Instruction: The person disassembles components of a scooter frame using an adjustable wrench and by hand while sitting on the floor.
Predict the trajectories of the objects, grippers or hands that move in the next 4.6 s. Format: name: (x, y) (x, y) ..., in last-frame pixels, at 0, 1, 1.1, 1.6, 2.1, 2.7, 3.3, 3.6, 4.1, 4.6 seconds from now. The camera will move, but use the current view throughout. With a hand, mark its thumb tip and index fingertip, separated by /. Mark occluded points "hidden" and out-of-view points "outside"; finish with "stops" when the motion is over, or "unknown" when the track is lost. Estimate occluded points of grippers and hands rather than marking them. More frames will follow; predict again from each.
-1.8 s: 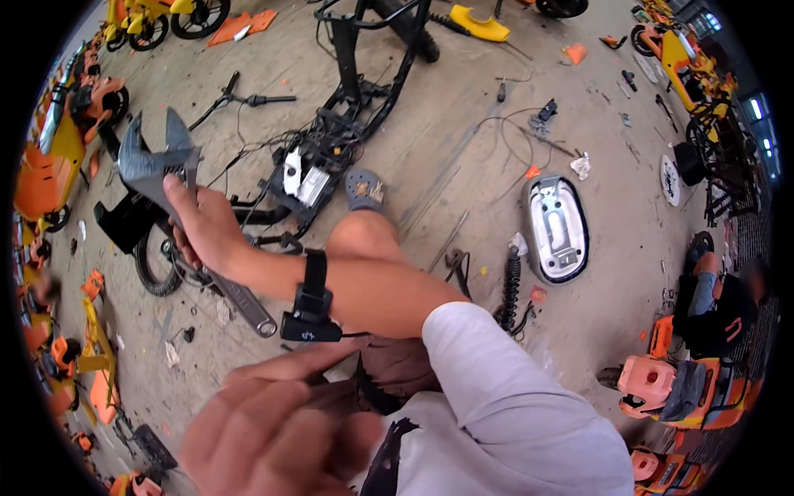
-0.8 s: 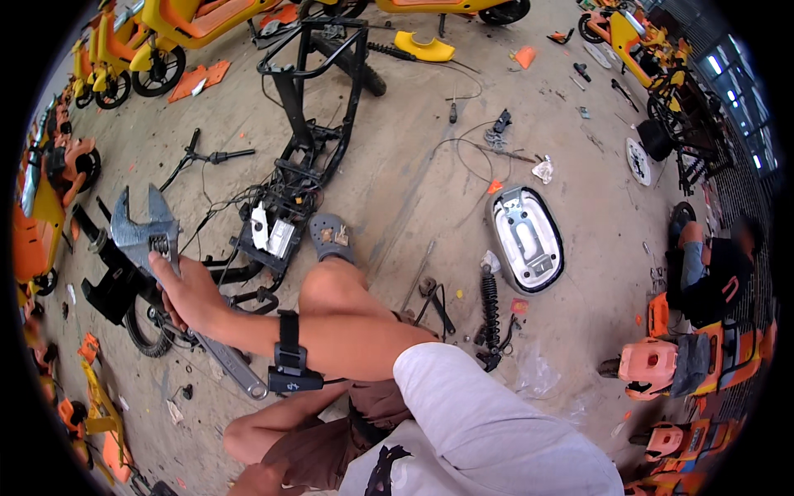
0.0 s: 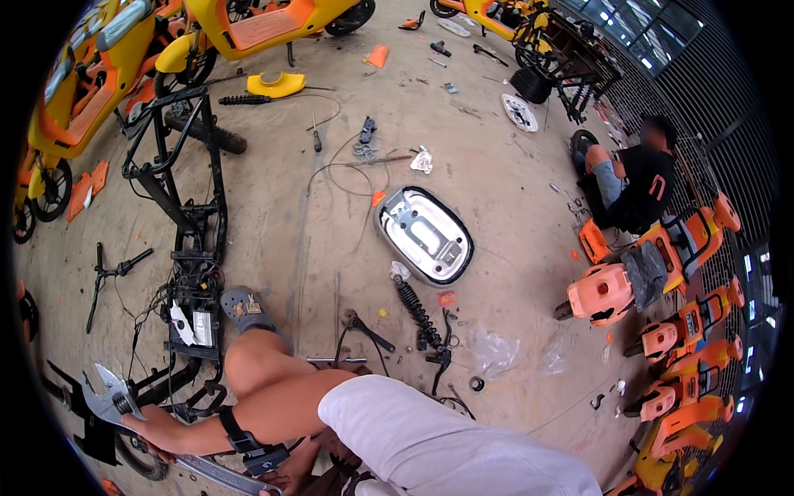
large silver adjustable wrench: (155, 434) (152, 460) (151, 480) hidden hidden hidden hidden (127, 462) (130, 445) hidden
left hand: (261, 493)/(263, 485) outside outside unknown
right hand: (123, 412)/(147, 432) (133, 446)/(145, 461) (129, 459)/(141, 473) unknown

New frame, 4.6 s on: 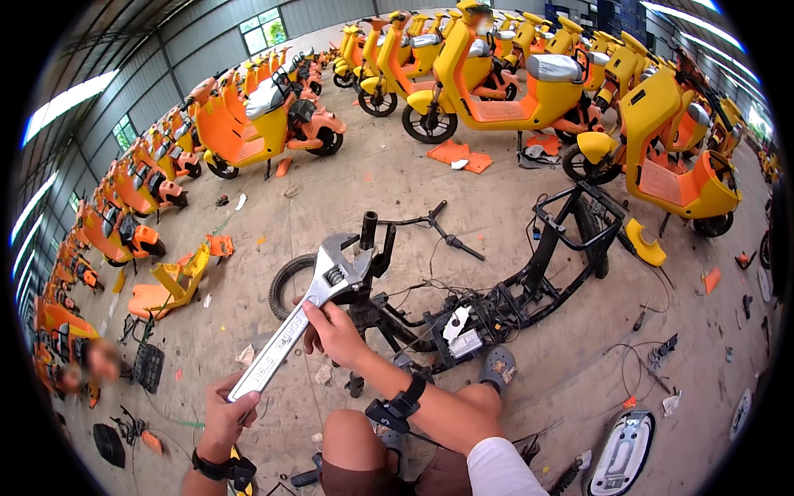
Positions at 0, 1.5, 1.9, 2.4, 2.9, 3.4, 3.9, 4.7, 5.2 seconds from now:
large silver adjustable wrench: (301, 317) (322, 336) (297, 301) (314, 311) (329, 322) (339, 322) (344, 324) (323, 328) (288, 309)
left hand: (257, 394)/(258, 375) (307, 427)/(298, 412) (248, 368)/(242, 346) (277, 396)/(274, 373) (307, 414)/(302, 387) (324, 425)/(325, 398) (336, 430)/(337, 402) (298, 423)/(295, 404) (230, 378)/(237, 363)
right hand: (309, 303)/(295, 304) (316, 318)/(305, 325) (302, 292)/(291, 296) (324, 292)/(312, 310) (326, 298)/(318, 316) (332, 298)/(326, 317) (334, 301)/(326, 314) (315, 320)/(312, 330) (286, 312)/(280, 307)

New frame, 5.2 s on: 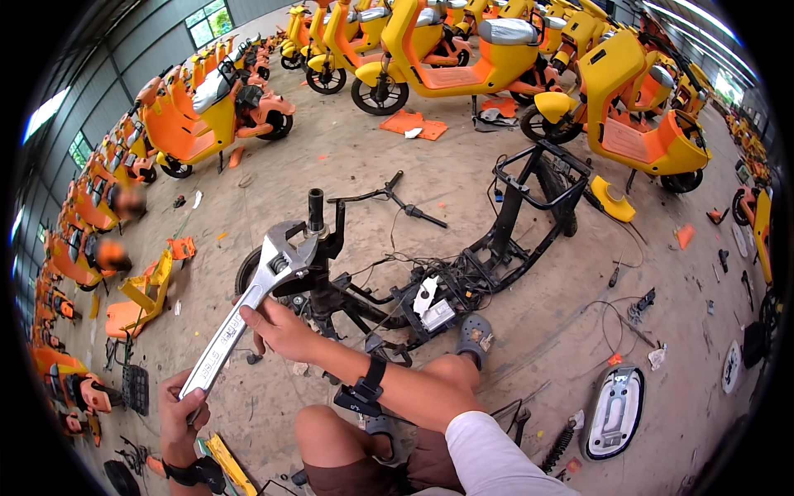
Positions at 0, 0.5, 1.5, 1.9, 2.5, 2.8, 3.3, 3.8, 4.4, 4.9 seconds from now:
large silver adjustable wrench: (246, 308) (242, 296) (228, 266) (239, 252) (252, 284) (289, 307) (321, 316) (269, 331) (231, 302) (229, 274)
left hand: (200, 391)/(206, 373) (178, 376)/(186, 361) (147, 314)/(159, 305) (153, 285)/(168, 280) (190, 354)/(195, 344) (276, 410)/(279, 392) (355, 425)/(354, 414) (264, 442)/(261, 426) (171, 368)/(180, 357) (159, 322)/(166, 321)
right hand: (243, 311)/(238, 306) (232, 303)/(235, 311) (246, 270)/(235, 283) (256, 257)/(242, 276) (284, 261)/(274, 292) (301, 263)/(277, 287) (314, 272)/(301, 293) (262, 306)/(254, 322) (237, 290)/(229, 294) (240, 268)/(232, 282)

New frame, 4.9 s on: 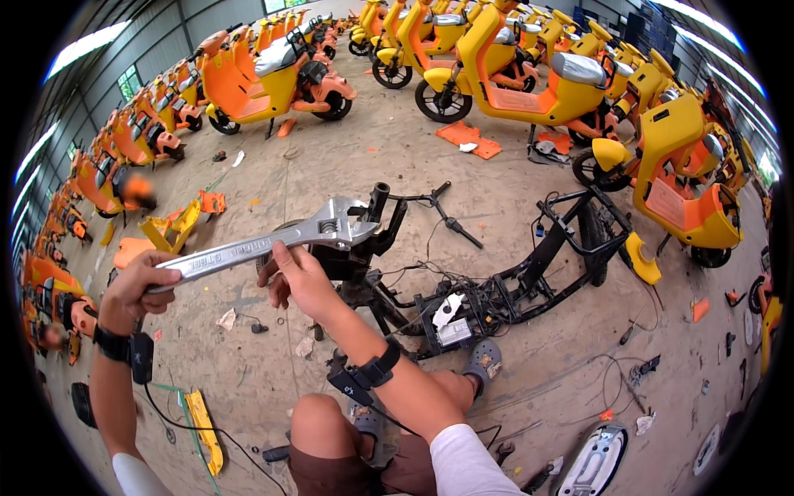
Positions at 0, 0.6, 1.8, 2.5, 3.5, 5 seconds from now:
large silver adjustable wrench: (267, 244) (310, 289) (377, 254) (383, 276) (468, 333) (322, 336)
left hand: (178, 275)/(186, 275) (260, 379)/(263, 390) (364, 350)/(371, 348) (401, 360)/(394, 363) (392, 421)/(410, 396) (305, 406)/(310, 411)
right hand: (281, 242)/(266, 253) (330, 260)/(303, 284) (371, 240)/(363, 254) (369, 266)/(373, 273) (494, 287)/(478, 286) (330, 305)/(310, 312)

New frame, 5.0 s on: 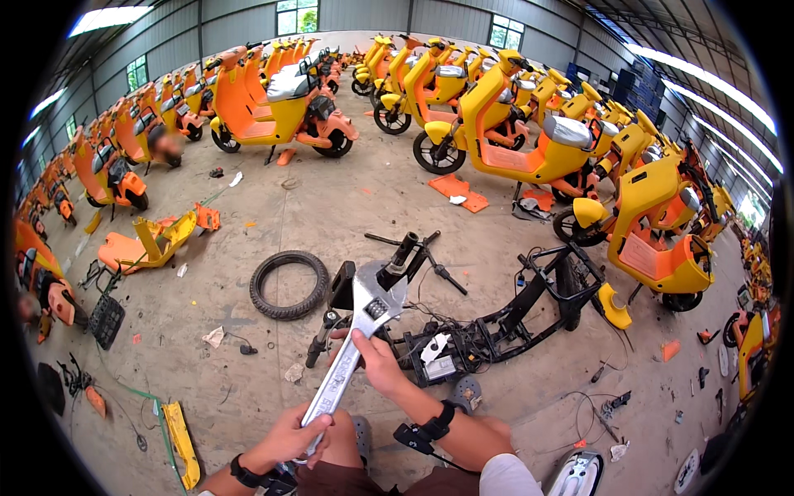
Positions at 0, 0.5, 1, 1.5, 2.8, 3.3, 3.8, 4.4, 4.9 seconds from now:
large silver adjustable wrench: (347, 357) (325, 317) (318, 303) (361, 332) (281, 297) (293, 244) (305, 232) (304, 219) (321, 226)
left hand: (330, 419)/(330, 425) (296, 375)/(284, 370) (284, 358)/(272, 339) (351, 402)/(354, 398) (243, 331)/(232, 324) (245, 255)/(241, 238) (251, 229)/(253, 213) (271, 208)/(276, 201) (290, 212)/(302, 209)
right hand: (356, 330)/(333, 335) (338, 303)/(325, 293) (350, 310)/(339, 300) (393, 301)/(364, 308) (318, 366)/(312, 353) (330, 395)/(329, 387) (335, 403)/(345, 401) (338, 395)/(346, 393) (333, 382)/(338, 382)

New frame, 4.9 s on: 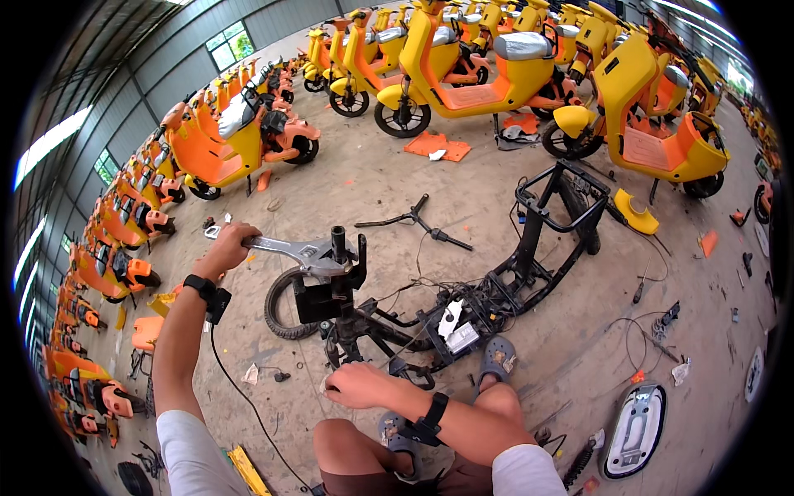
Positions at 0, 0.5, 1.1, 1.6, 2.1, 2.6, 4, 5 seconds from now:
large silver adjustable wrench: (279, 247) (274, 278) (354, 353) (323, 370) (284, 369) (249, 301) (306, 342) (387, 339)
left hand: (247, 246)/(256, 239) (229, 304)/(233, 292) (382, 378)/(378, 369) (358, 424)/(349, 410) (294, 390)/(286, 391) (239, 322)/(233, 310) (318, 358)/(314, 348) (410, 355)/(413, 357)
right hand: (330, 395)/(340, 391) (329, 398)/(334, 395) (356, 349)/(356, 347) (332, 361)/(314, 359) (289, 397)/(282, 370) (318, 390)/(303, 385) (323, 377)/(317, 376) (372, 336)/(362, 336)

